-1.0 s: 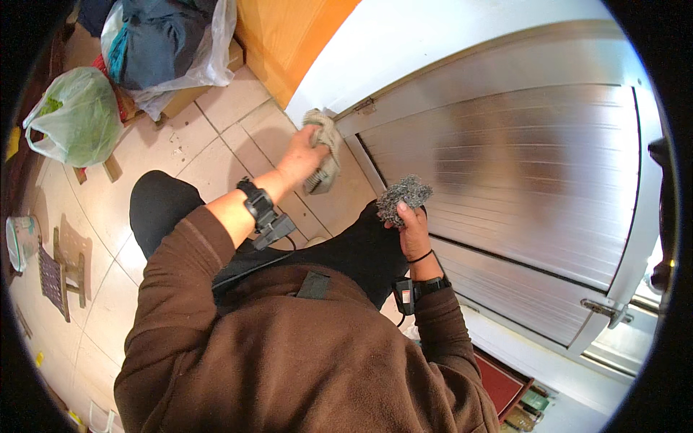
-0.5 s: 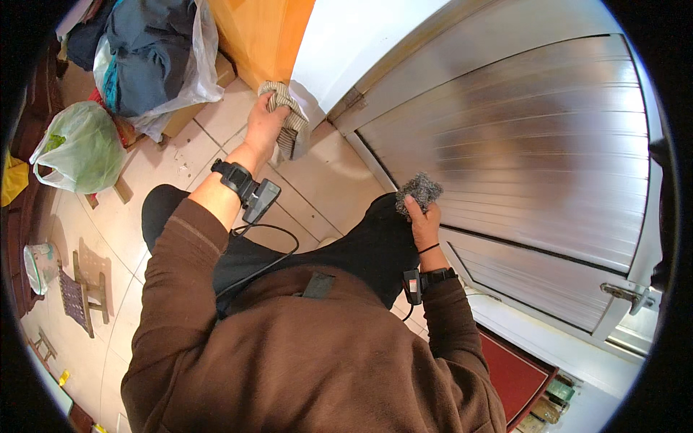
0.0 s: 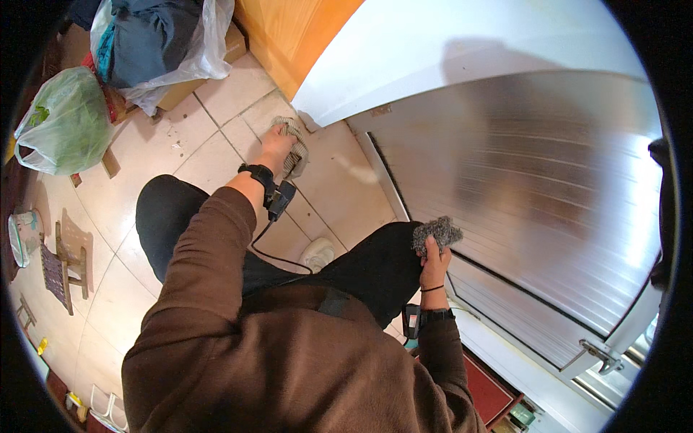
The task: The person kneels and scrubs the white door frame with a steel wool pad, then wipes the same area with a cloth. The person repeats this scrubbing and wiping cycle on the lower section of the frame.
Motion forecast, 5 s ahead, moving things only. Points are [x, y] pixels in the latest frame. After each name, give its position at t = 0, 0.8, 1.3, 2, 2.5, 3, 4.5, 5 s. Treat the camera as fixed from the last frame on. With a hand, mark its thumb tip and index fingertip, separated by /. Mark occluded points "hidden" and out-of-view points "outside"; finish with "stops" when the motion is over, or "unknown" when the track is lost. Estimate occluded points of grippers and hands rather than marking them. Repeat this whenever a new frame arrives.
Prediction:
striped beige cloth: [292, 149] [326, 142] [357, 132] hidden hidden [475, 39] [628, 118] [475, 45]
gray steel wool pad: [436, 235] [438, 233] [419, 206] [408, 185] [403, 181] [411, 194] [415, 194] [418, 202]
left hand: [294, 138]/[290, 126] [330, 141]/[325, 130] [363, 122]/[368, 109] unknown
right hand: [428, 236]/[426, 243] [431, 235]/[428, 239] [410, 205]/[405, 215] [398, 189]/[396, 195] [393, 184]/[389, 185] [400, 199]/[401, 196] [405, 196]/[404, 196] [409, 203]/[408, 203]

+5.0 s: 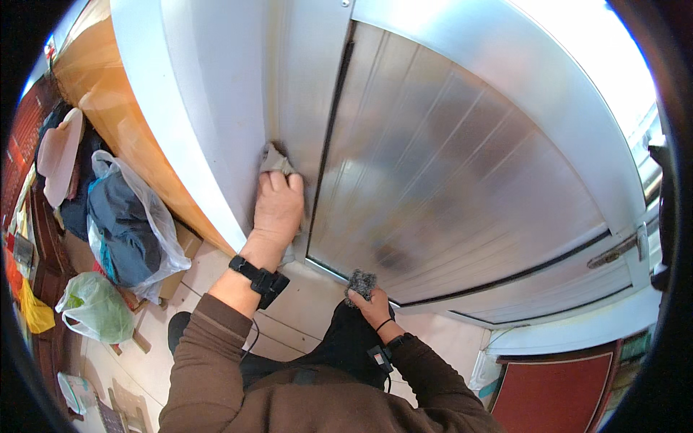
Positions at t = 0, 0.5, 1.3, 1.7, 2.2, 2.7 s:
striped beige cloth: [276, 168] [302, 217] [278, 180] [277, 193] [377, 160] [367, 132]
gray steel wool pad: [361, 286] [413, 283] [444, 377] [470, 376] [591, 307] [543, 360]
left hand: [289, 188]/[289, 181] [288, 228]/[302, 214] [267, 213]/[282, 201] [270, 205]/[283, 196] [360, 100]/[365, 73] [357, 66]/[342, 46]
right hand: [349, 292]/[357, 291] [397, 291]/[402, 290] [425, 380]/[435, 374] [456, 376]/[459, 373] [577, 312]/[594, 290] [534, 363]/[548, 353]

